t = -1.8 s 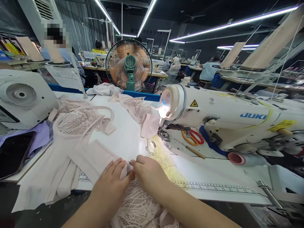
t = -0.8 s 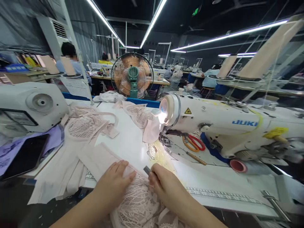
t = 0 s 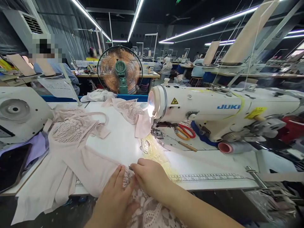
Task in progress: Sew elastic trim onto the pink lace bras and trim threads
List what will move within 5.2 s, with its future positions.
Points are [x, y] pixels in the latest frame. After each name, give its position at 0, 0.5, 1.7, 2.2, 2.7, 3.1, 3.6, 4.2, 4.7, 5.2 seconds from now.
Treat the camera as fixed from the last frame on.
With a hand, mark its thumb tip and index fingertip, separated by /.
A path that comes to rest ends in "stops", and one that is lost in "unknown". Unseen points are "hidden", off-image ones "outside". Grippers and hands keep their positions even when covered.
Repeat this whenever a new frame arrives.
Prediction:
pink lace bra: [139, 204] [138, 204] [145, 217] [147, 215] [147, 217] [149, 208] [146, 201] [148, 201] stops
small flat gray marking piece: [131, 167] [132, 171] [147, 199] [138, 174] [141, 179] [150, 167] [132, 160] [142, 165] [140, 164] [142, 167]
left hand: [131, 195]/[136, 175] [132, 198]/[135, 176] [133, 195]/[138, 178] [137, 222]/[143, 184] [132, 222]/[141, 188] [129, 200]/[138, 171] [126, 197]/[136, 169] [127, 194]/[137, 168] [133, 202]/[139, 172] [129, 200]/[143, 175]
right hand: [138, 173]/[137, 176] [141, 177]/[138, 180] [155, 203]/[153, 210] [146, 180]/[143, 182] [148, 187]/[144, 189] [156, 172]/[154, 178] [141, 167]/[139, 169] [149, 176]/[148, 177] [147, 170]/[145, 173] [150, 176]/[147, 176]

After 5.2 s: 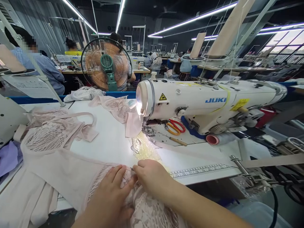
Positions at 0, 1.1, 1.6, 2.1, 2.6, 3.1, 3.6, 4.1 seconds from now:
pink lace bra: [142, 206] [142, 206] [131, 209] [131, 197] [121, 200] [125, 199] [125, 204] [127, 200]
left hand: [120, 208]/[135, 177] [117, 207]/[134, 180] [116, 211]/[128, 186] [119, 215]/[133, 196] [106, 185]/[112, 173] [111, 186]/[117, 175] [111, 187]/[117, 173] [114, 188]/[118, 175]
right hand: [142, 178]/[139, 178] [145, 172]/[137, 169] [121, 180]/[118, 182] [135, 158]/[133, 160] [120, 169]/[120, 170] [125, 163]/[126, 166] [119, 171]/[118, 173] [135, 153]/[134, 157]

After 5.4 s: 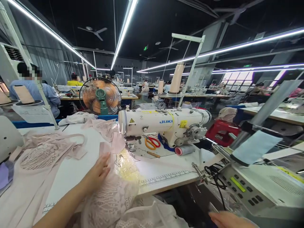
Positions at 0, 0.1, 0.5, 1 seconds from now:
pink lace bra: [110, 196] [112, 196] [120, 191] [114, 199]
small flat gray marking piece: hidden [187, 183] [166, 152] [163, 158]
left hand: [107, 167]/[112, 156] [108, 166]/[114, 158] [114, 189]/[119, 174] [107, 178]/[110, 172]

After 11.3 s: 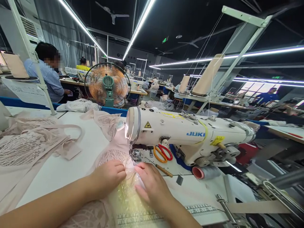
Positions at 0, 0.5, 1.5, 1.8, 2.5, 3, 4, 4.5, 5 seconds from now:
pink lace bra: [112, 187] [111, 185] [112, 180] [111, 174] [110, 173] [109, 171] [106, 167] [83, 162] [91, 156]
right hand: [139, 183]/[134, 170] [140, 176]/[140, 182] [140, 172]/[141, 180] [138, 167]/[137, 171] [138, 171]/[132, 169] [141, 163]/[137, 164] [150, 153]/[150, 159] [147, 157]/[147, 158] [145, 158]/[145, 157]

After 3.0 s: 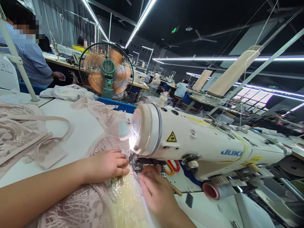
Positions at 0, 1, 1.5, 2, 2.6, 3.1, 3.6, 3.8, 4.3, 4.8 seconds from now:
pink lace bra: [101, 182] [97, 174] [66, 171] [78, 163] stops
pink lace bra: [12, 136] [12, 136] [12, 136] [12, 136] outside hidden hidden hidden hidden hidden
left hand: [124, 172]/[130, 172] [119, 167]/[122, 166] [38, 196]/[47, 189] [40, 138]/[44, 129] [39, 142]/[44, 134] unknown
right hand: [145, 179]/[139, 180] [157, 166]/[156, 172] [152, 170]/[151, 169] [150, 170]/[148, 167] [150, 171]/[148, 169] [152, 170]/[149, 170] outside unknown

